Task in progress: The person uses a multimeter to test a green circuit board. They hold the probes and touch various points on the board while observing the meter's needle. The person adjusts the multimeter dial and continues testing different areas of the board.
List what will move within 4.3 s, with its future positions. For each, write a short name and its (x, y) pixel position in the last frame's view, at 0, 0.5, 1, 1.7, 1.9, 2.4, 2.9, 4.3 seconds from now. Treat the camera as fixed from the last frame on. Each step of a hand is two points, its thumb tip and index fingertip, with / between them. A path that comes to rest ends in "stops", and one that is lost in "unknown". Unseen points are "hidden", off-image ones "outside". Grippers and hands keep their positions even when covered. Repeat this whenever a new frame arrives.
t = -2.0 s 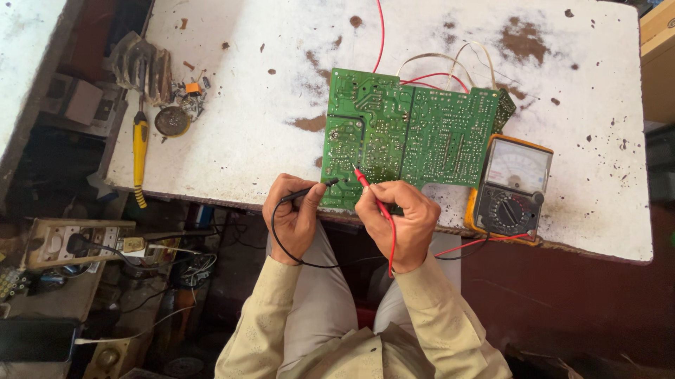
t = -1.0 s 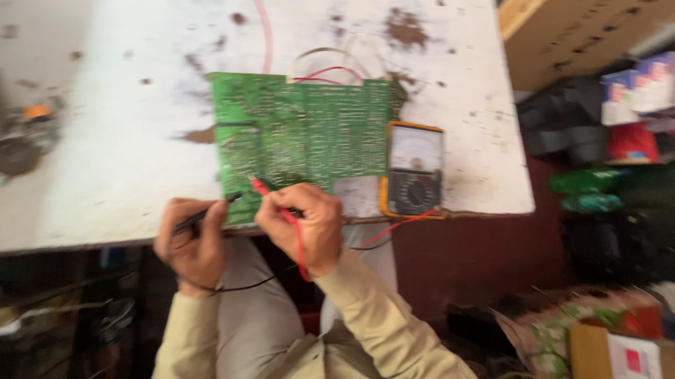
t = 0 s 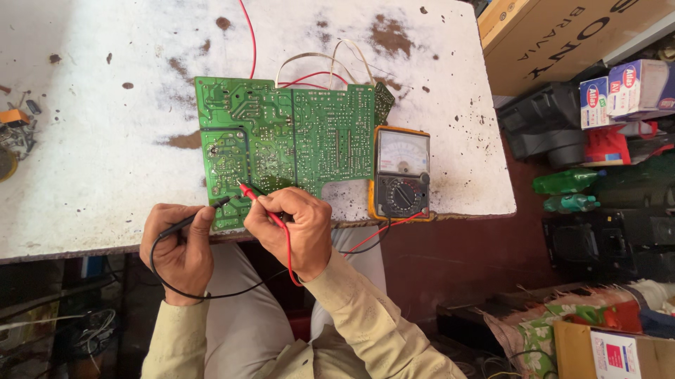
right hand: (253, 201)/(270, 207) (252, 201)/(267, 207) (253, 203)/(264, 206) (258, 201)/(268, 206) (257, 204)/(268, 208) (257, 204)/(268, 207) (254, 206)/(264, 209) (267, 203)/(276, 206)

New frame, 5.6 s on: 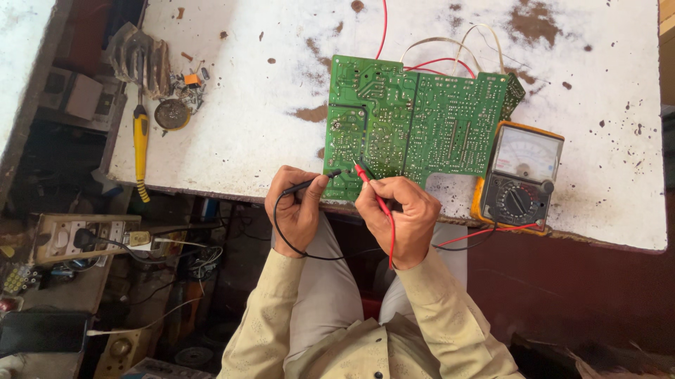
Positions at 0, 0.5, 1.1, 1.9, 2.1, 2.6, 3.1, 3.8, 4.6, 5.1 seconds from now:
red multimeter probe: (365, 179) (366, 178) (373, 178) (370, 175) (370, 177) (370, 178) (382, 179) (374, 177) (392, 200) (408, 191)
right hand: (367, 182)/(378, 188) (368, 182)/(379, 188) (375, 181)/(384, 186) (372, 180)/(383, 185) (371, 181)/(381, 185) (373, 185)/(385, 189) (385, 183)/(395, 189) (377, 182)/(386, 187) (396, 205)/(405, 209) (409, 200)/(420, 197)

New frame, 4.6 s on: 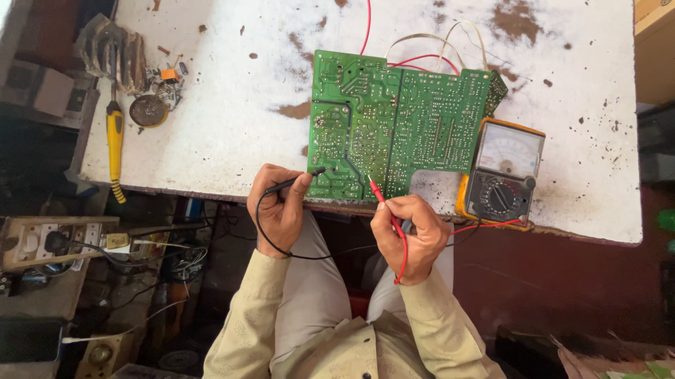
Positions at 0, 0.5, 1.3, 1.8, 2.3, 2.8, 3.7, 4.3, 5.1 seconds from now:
red multimeter probe: (380, 197) (395, 188) (411, 229) (415, 239) (464, 258) (462, 262) (422, 241) (380, 185) (354, 151)
black multimeter probe: (298, 179) (298, 179) (285, 176) (285, 163) (289, 166) (291, 169) (298, 170) (299, 175) (301, 176)
left hand: (308, 176)/(299, 179) (306, 176)/(298, 179) (287, 170)/(283, 178) (289, 157)/(285, 165) (297, 153)/(293, 162) (300, 156)/(296, 165) (309, 166)/(302, 172) (309, 169)/(302, 176) (311, 171)/(304, 176)
right hand: (384, 202)/(393, 206) (396, 197)/(407, 194) (407, 241)/(416, 234) (416, 251)/(424, 241) (465, 268)/(472, 262) (465, 273)/(471, 266) (426, 253)/(433, 247) (383, 192)/(391, 191) (354, 156)/(361, 158)

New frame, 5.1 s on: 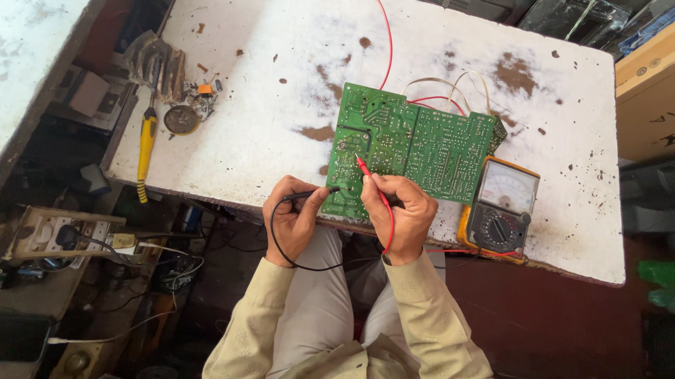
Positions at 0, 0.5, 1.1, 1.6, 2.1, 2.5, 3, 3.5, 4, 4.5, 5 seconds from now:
red multimeter probe: (367, 174) (362, 168) (358, 164) (456, 182) (391, 177) (380, 171) (415, 192) (403, 208) (401, 219) (419, 221) (435, 231)
black multimeter probe: (314, 193) (314, 194) (314, 194) (315, 193) (314, 194) (315, 195) (315, 193) (316, 194) (315, 193) (293, 144) (301, 124)
left hand: (325, 189)/(317, 193) (325, 189)/(318, 193) (326, 190)/(319, 194) (325, 190)/(317, 194) (325, 192)/(318, 195) (325, 192)/(318, 195) (325, 192)/(317, 195) (325, 191)/(318, 194) (324, 191)/(317, 195) (294, 144)/(294, 148) (309, 120)/(300, 118)
right hand: (367, 179)/(374, 180) (362, 174)/(369, 174) (361, 171)/(368, 172) (453, 196)/(462, 192) (392, 188)/(400, 186) (383, 180)/(391, 183) (417, 204)/(424, 205) (404, 217)/(415, 224) (403, 228)/(413, 232) (421, 234)/(431, 234) (434, 241)/(444, 244)

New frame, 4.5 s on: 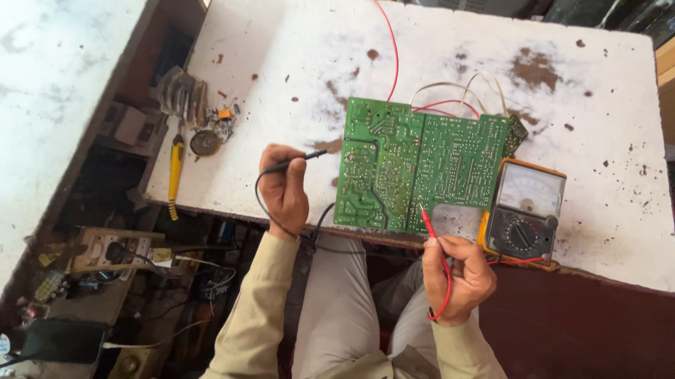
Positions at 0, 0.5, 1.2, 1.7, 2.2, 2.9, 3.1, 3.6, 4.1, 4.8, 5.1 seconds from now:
red multimeter probe: (430, 230) (448, 239) (450, 252) (443, 250) (442, 250) (414, 217) (411, 203) (419, 200) (416, 207) (415, 202) (409, 195)
black multimeter probe: (299, 159) (306, 139) (315, 110) (329, 122) (335, 124) (337, 125) (342, 126) (330, 121) (337, 127) stops
left hand: (300, 159)/(300, 162) (313, 135)/(305, 134) (324, 106)/(316, 102) (340, 122)/(329, 116) (347, 126)/(337, 118) (349, 126)/(337, 120) (353, 131)/(344, 122) (338, 121)/(333, 117) (352, 131)/(344, 122) stops
right hand: (433, 242)/(443, 242) (447, 249)/(458, 253) (450, 265)/(462, 268) (443, 260)/(454, 265) (441, 259)/(454, 265) (416, 232)/(426, 229) (412, 214)/(420, 212) (420, 211)/(430, 212) (417, 216)/(426, 218) (416, 213)/(425, 215) (411, 204)/(418, 206)

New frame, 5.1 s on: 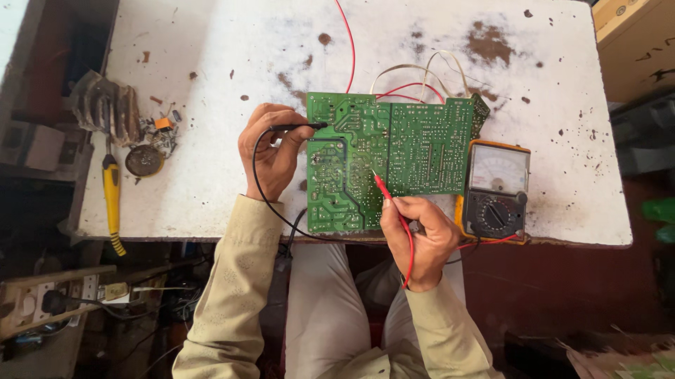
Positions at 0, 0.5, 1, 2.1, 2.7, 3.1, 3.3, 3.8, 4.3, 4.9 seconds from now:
red multimeter probe: (385, 192) (381, 187) (493, 198) (526, 209) (508, 207) (382, 186) stops
left hand: (314, 128)/(303, 121) (314, 126)/(303, 120) (311, 127)/(299, 121) (304, 125)/(290, 127) (309, 126)/(299, 121) stops
right hand: (389, 201)/(396, 202) (384, 196)/(392, 200) (487, 214)/(497, 211) (492, 214)/(507, 222) (498, 214)/(504, 201) (383, 196)/(392, 193) stops

